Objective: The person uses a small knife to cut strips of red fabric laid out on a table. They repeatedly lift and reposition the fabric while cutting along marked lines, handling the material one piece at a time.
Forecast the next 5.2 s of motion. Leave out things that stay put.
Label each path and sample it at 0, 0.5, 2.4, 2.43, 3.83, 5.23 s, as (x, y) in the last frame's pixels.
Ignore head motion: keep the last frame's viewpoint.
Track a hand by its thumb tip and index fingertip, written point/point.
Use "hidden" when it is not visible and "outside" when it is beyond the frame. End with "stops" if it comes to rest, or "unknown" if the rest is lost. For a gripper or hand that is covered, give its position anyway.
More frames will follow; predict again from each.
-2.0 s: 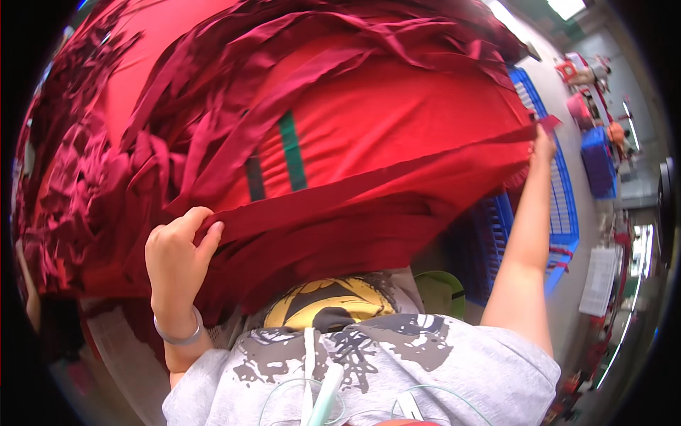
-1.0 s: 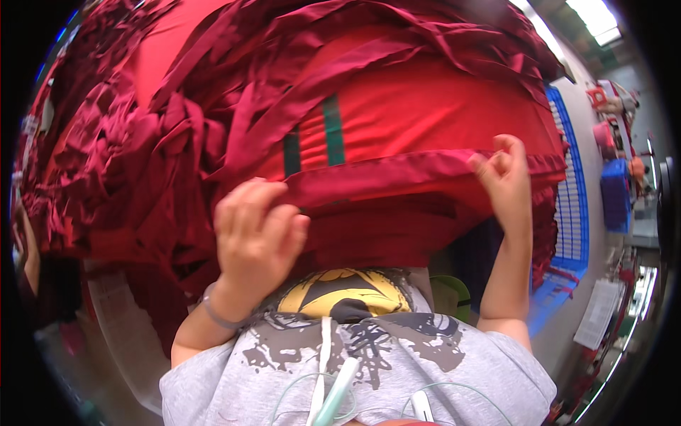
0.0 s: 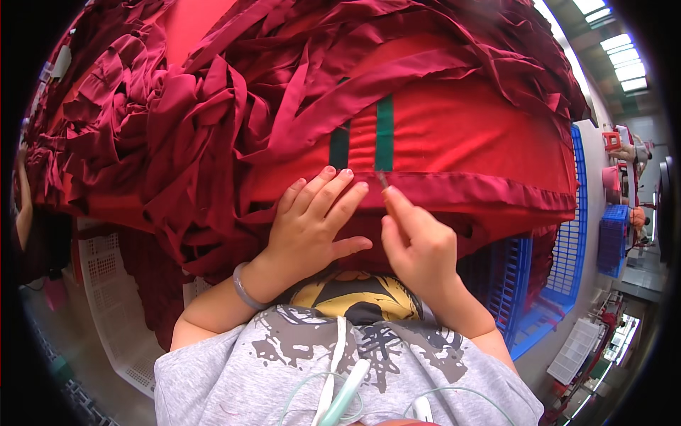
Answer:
orange-handled thread snips: (387, 192) (402, 178) (448, 191) (452, 190) (426, 208) (582, 209)
dark red satin strip: (394, 187) (394, 187) (380, 227) (379, 227) hidden hidden
dark red satin strip: hidden hidden hidden hidden (385, 186) (408, 199)
left hand: (368, 238)/(363, 190) (367, 238)/(359, 189) (330, 249)/(324, 242) (324, 253)/(317, 247) (307, 284)/(319, 265) (270, 174)/(278, 157)
right hand: (390, 217)/(394, 187) (396, 206)/(403, 174) (420, 211)/(417, 215) (425, 205)/(419, 208) (411, 183)/(376, 213) (582, 201)/(582, 202)

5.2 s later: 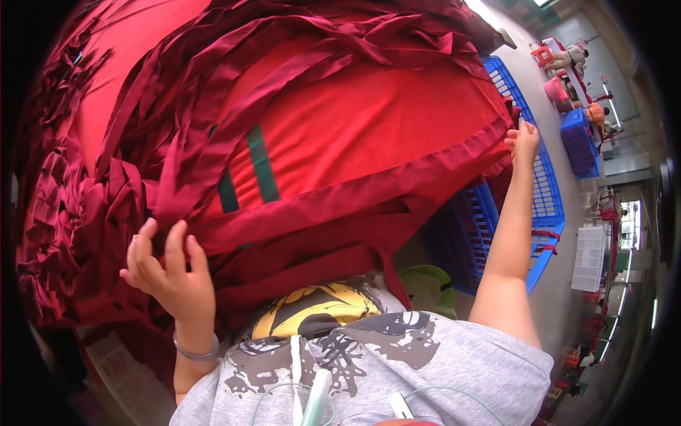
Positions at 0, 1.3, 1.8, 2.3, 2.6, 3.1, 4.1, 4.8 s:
orange-handled thread snips: (521, 129) (306, 188) (266, 223) (272, 219) (283, 227) (279, 198) (418, 209) (225, 340)
dark red satin strip: (314, 207) (277, 212) (277, 212) (277, 212) (277, 212) (278, 212) hidden hidden
dark red satin strip: hidden (173, 169) (173, 169) (173, 169) (173, 169) (173, 169) (175, 137) (188, 195)
left hand: (184, 239)/(181, 224) (268, 252)/(262, 216) (261, 251)/(255, 221) (261, 251)/(263, 220) (262, 253)/(263, 222) (261, 252)/(263, 224) (166, 198)/(170, 194) (200, 253)/(193, 254)
right hand: (518, 121)/(519, 122) (304, 205)/(305, 179) (276, 238)/(271, 215) (282, 237)/(274, 215) (296, 244)/(284, 222) (298, 212)/(292, 192) (375, 192)/(397, 212) (224, 328)/(225, 310)

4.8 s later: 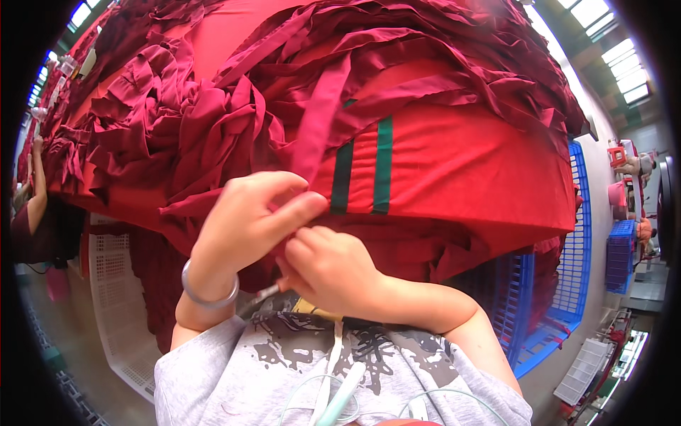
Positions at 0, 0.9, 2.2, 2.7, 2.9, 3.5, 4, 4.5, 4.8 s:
orange-handled thread snips: (277, 288) (578, 218) (380, 205) (417, 185) (378, 204) (376, 207) (380, 210) (382, 211) (402, 191)
dark red satin strip: (313, 144) (376, 227) (390, 200) stops
left hand: (309, 197)/(294, 196) (264, 218)/(263, 216) (354, 233)/(364, 197) (359, 235)/(369, 198) (358, 233)/(360, 193) (356, 229)/(364, 197) (355, 230)/(368, 200) stops
right hand: (282, 277)/(294, 260) (591, 207)/(588, 195) (388, 232)/(389, 197) (404, 199)/(412, 175) (379, 228)/(380, 201) (379, 230)/(380, 203) (383, 231)/(383, 205) (386, 234)/(384, 209) (395, 205)/(403, 178)

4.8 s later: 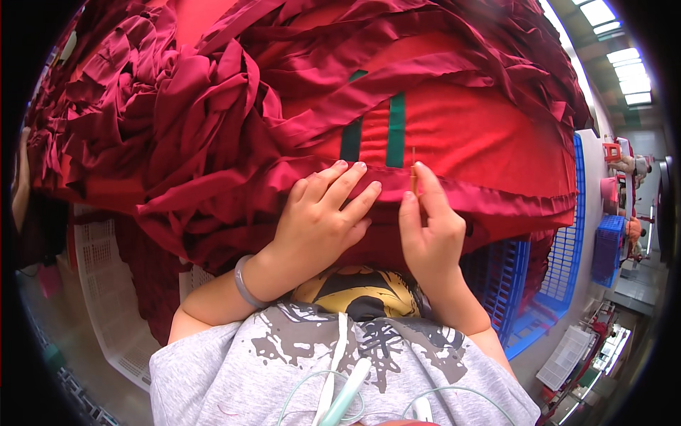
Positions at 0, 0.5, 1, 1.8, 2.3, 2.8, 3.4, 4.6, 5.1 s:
orange-handled thread snips: (414, 178) (375, 164) (476, 202) (498, 244) (448, 244) (479, 210) (586, 234) (383, 202) (389, 201)
dark red satin strip: (396, 183) (377, 177) (373, 232) hidden hidden hidden hidden hidden hidden
dark red satin strip: (410, 67) (410, 67) (410, 67) (410, 67) (412, 85) (416, 224) (384, 218) (398, 185) (398, 185)
left hand: (360, 220)/(377, 186) (356, 217)/(359, 182) (278, 229)/(269, 223) (361, 132)/(360, 124) (393, 114)/(386, 111) (347, 298)/(351, 271) (275, 200)/(258, 196) (353, 221)/(369, 183) (356, 219)/(374, 183)
right hand: (405, 193)/(416, 163) (380, 171)/(382, 166) (445, 193)/(447, 191) (475, 217)/(482, 244) (411, 227)/(426, 244) (504, 185)/(460, 149) (575, 217)/(577, 212) (384, 227)/(388, 195) (386, 220)/(390, 191)

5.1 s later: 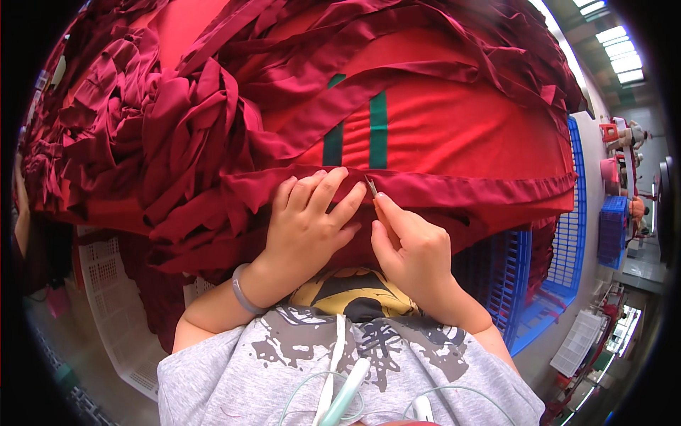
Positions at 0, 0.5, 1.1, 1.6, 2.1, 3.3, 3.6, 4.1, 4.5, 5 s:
orange-handled thread snips: (378, 202) (379, 200) (402, 182) (371, 184) (369, 199) (361, 190) (375, 203) (381, 196) (397, 184) (444, 167)
dark red satin strip: (386, 185) (386, 185) (386, 185) (386, 185) (386, 185) (386, 185) (386, 185) (386, 185) (386, 185) (362, 236)
right hand: (377, 221)/(378, 193) (382, 220)/(380, 194) (393, 198)/(400, 168) (371, 207)/(373, 177) (372, 224)/(370, 197) (362, 208)/(364, 179) (375, 220)/(375, 191) (381, 217)/(384, 188) (390, 192)/(398, 163) (426, 168)/(430, 169)

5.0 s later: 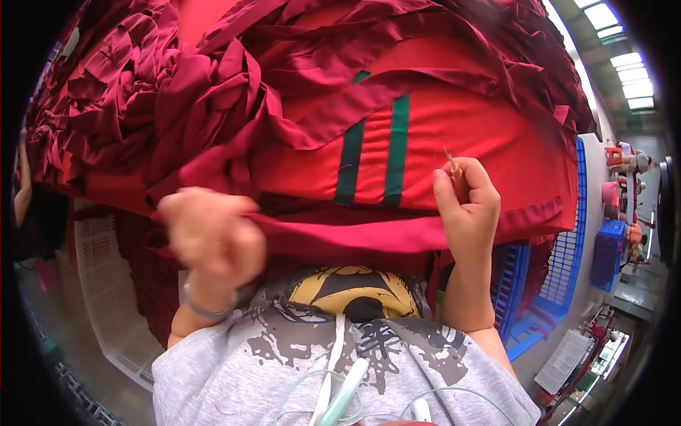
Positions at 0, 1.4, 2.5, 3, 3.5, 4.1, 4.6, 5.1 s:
orange-handled thread snips: (456, 174) (455, 180) (581, 217) (562, 204) (517, 179) (388, 189) (380, 199) (376, 195)
dark red satin strip: (359, 100) (367, 247) (408, 179) (411, 183) (397, 183) stops
left hand: (234, 216)/(241, 207) (234, 358)/(245, 355) (307, 156)/(306, 133) (334, 216)/(349, 181) (348, 205)/(351, 173) (354, 220)/(368, 178) (349, 213)/(359, 177) (347, 209)/(358, 174)
right hand: (438, 173)/(442, 174) (436, 183)/(438, 145) (582, 214)/(583, 215) (558, 199)/(558, 202) (506, 178)/(519, 157) (391, 210)/(396, 182) (380, 220)/(382, 194) (379, 217)/(379, 190)

